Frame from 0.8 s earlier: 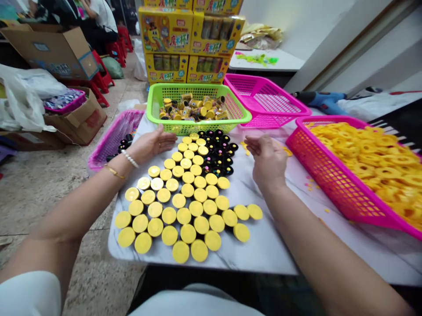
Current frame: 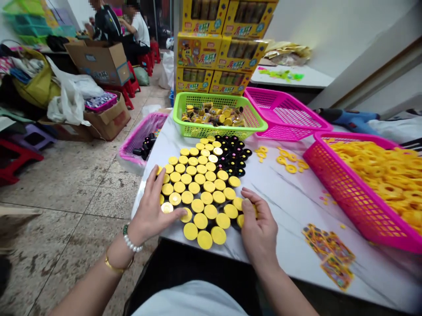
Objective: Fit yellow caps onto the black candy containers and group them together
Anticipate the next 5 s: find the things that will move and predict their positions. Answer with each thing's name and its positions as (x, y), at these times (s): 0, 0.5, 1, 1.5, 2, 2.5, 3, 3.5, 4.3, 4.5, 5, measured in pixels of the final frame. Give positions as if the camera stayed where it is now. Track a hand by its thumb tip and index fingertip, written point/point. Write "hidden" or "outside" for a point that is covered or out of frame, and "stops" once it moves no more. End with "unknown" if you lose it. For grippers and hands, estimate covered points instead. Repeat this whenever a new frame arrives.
left hand: (185, 209)/(166, 168) (183, 187)/(169, 160) (169, 215)/(155, 181) (172, 202)/(169, 192) (174, 196)/(172, 191) (167, 200)/(175, 194) (166, 202)/(162, 191) (177, 210)/(176, 194) (174, 211)/(173, 201) (172, 210)/(169, 198) (172, 217)/(147, 194)
right hand: (245, 199)/(242, 194) (245, 201)/(240, 196) (240, 202)/(242, 194) (239, 203)/(239, 197) (240, 203)/(239, 198) (236, 203)/(237, 197) (236, 204)/(237, 198) (236, 205)/(237, 198) (235, 204)/(237, 197) (235, 204)/(237, 198) (238, 209)/(244, 196)

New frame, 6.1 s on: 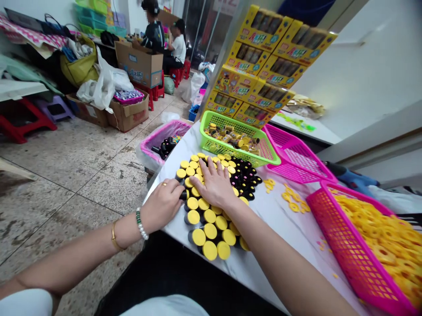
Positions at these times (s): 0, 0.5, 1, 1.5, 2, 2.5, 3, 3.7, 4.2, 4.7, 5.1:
group of yellow-capped black containers: (210, 205) (209, 205) (209, 205) (208, 202) (207, 199) (210, 195) (212, 191) (212, 186) (211, 186) (213, 185) (216, 193)
left hand: (179, 199)/(185, 192) (175, 197)/(179, 186) (181, 154)/(182, 151) (194, 137)/(201, 146) (195, 129)/(206, 144) (188, 127)/(205, 143) (188, 128)/(205, 144) (189, 128)/(206, 145) (189, 126)/(206, 144) (195, 125)/(206, 139) (182, 124)/(197, 136)

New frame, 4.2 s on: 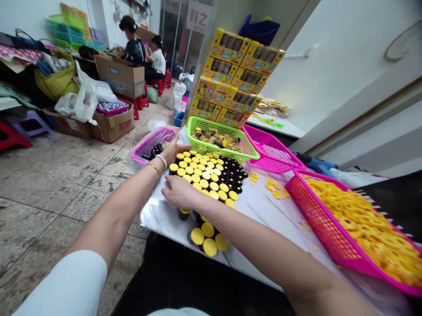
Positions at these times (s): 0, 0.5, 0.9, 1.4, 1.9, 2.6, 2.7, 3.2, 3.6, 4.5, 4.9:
group of yellow-capped black containers: (204, 186) (206, 186) (209, 192) (209, 192) (206, 195) (204, 184) stops
yellow-capped black container: hidden hidden hidden hidden hidden (195, 213) (195, 213) (193, 206) (178, 208) (179, 196) (180, 199)
left hand: (178, 132)/(195, 148) (183, 131)/(194, 144) (172, 131)/(186, 142) (170, 146)/(176, 149) (211, 247)/(208, 204) (186, 206)/(180, 171) (184, 206)/(178, 168) (183, 194)/(186, 174) (178, 188)/(174, 160) (178, 162)/(176, 159) (172, 170)/(171, 168)
right hand: (165, 189)/(165, 184) (166, 173)/(167, 173) (230, 184)/(223, 174) (279, 232)/(271, 225) (232, 217)/(234, 205) (218, 216)/(228, 205) (221, 217)/(230, 206) (191, 213)/(190, 205) (185, 210)/(182, 213) (181, 201)/(183, 206) (245, 233)/(244, 235)

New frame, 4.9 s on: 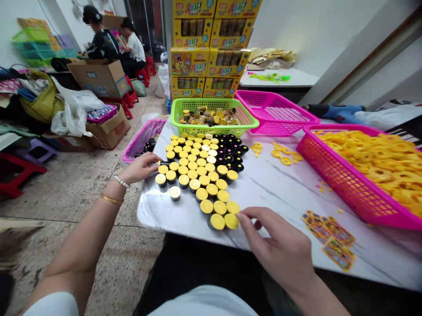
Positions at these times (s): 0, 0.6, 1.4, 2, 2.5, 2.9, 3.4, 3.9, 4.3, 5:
group of yellow-capped black containers: (198, 172) (198, 172) (193, 169) (193, 167) (192, 165) (192, 165) (190, 167) (192, 167) (189, 169) (187, 168)
left hand: (160, 166)/(161, 163) (172, 156)/(166, 152) (182, 199)/(159, 165) (173, 181)/(155, 155) (210, 225)/(218, 203) (208, 222)/(215, 201) (207, 212)/(212, 197) (198, 214)/(190, 185) (186, 213)/(168, 185) (180, 216)/(178, 204)
right hand: (241, 217)/(241, 218) (242, 180)/(243, 179) (190, 212)/(221, 182) (187, 212)/(222, 183) (232, 184)/(238, 172) (224, 179)/(220, 164) (222, 186)/(221, 175) (215, 207)/(230, 182) (202, 213)/(210, 192) (205, 213)/(208, 193)

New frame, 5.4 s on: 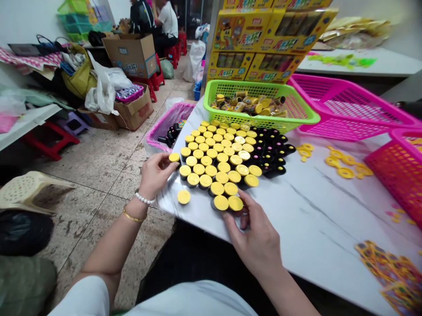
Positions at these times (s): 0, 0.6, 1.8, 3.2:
group of yellow-capped black containers: (218, 158) (218, 158) (218, 158) (211, 166)
yellow-capped black container: (184, 197) (181, 187) hidden hidden
left hand: (177, 163)/(174, 157) (190, 195)/(177, 183) (247, 241)/(258, 239) (223, 140)/(218, 122)
right hand: (230, 210)/(238, 191) (214, 208)/(233, 195) (260, 185)/(262, 173) (249, 183)/(253, 175)

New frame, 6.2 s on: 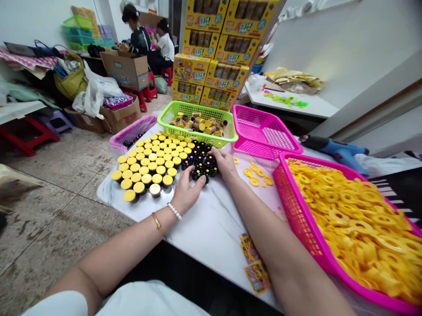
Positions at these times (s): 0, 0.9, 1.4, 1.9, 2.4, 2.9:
bunch of uncapped black containers: (201, 162) (208, 187) (211, 191) (211, 191) (211, 191) (211, 187)
right hand: (212, 148)/(208, 155) (205, 168)/(201, 173) (215, 142)/(212, 150) (208, 144)/(209, 152) (204, 149)/(203, 156) (209, 149)/(205, 157)

